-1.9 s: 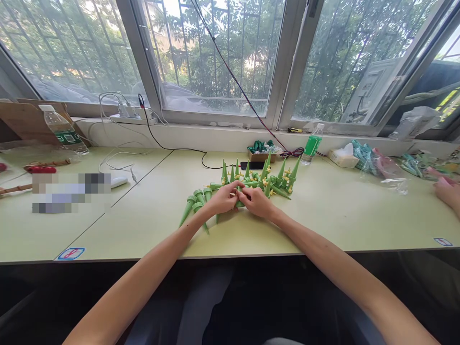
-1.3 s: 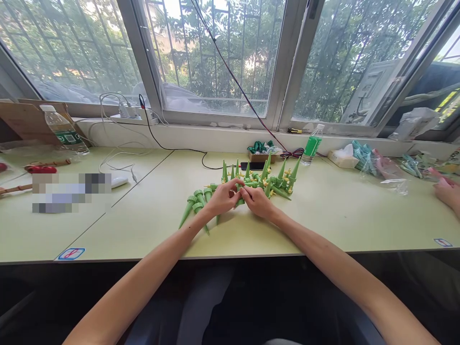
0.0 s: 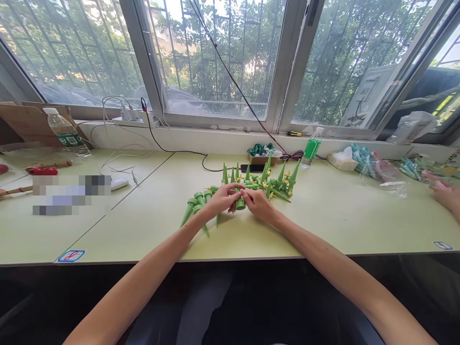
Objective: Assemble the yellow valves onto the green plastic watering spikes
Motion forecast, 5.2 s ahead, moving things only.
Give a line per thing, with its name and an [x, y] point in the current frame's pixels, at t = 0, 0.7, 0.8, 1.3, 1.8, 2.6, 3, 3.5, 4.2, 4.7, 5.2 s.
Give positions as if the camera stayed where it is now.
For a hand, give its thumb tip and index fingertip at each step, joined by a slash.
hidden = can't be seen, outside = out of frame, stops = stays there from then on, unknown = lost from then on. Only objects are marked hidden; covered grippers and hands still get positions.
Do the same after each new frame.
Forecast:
left hand: [245, 193]/[246, 190] [244, 202]/[248, 187] stops

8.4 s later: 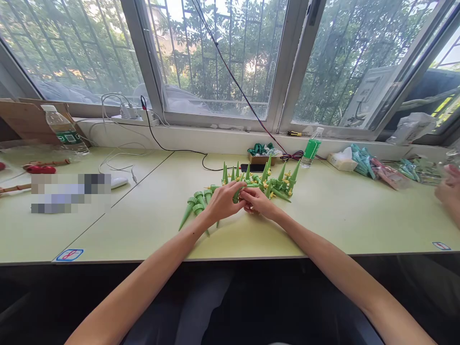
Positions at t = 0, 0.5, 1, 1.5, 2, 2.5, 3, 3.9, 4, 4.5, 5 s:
right hand: [240, 192]/[245, 201] [240, 192]/[245, 201] [239, 192]/[245, 202] [239, 192]/[244, 202] [239, 191]/[243, 201] [237, 197]/[242, 204] [238, 202]/[241, 207] [238, 197]/[243, 205] [238, 197]/[243, 205] [239, 191]/[245, 200] [237, 196]/[246, 200]

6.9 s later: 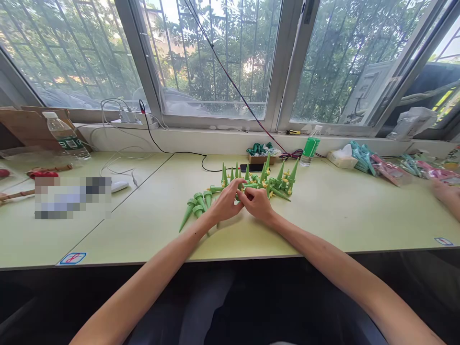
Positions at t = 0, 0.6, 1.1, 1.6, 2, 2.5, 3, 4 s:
small yellow valve: [241, 188] [251, 179] [252, 180] [252, 181] [251, 182] [251, 182] [251, 182] [243, 185]
left hand: [241, 200]/[247, 184] [242, 193]/[245, 187] [242, 198]/[249, 187] [234, 183]/[235, 173] [227, 190]/[231, 190] [227, 197]/[229, 197] [227, 192]/[230, 189] [243, 190]/[244, 187]
right hand: [239, 192]/[250, 202] [254, 178]/[259, 190] [253, 179]/[259, 190] [252, 181]/[252, 187] [252, 182]/[251, 188] [251, 183]/[250, 188] [251, 183]/[250, 189] [243, 187]/[241, 192]

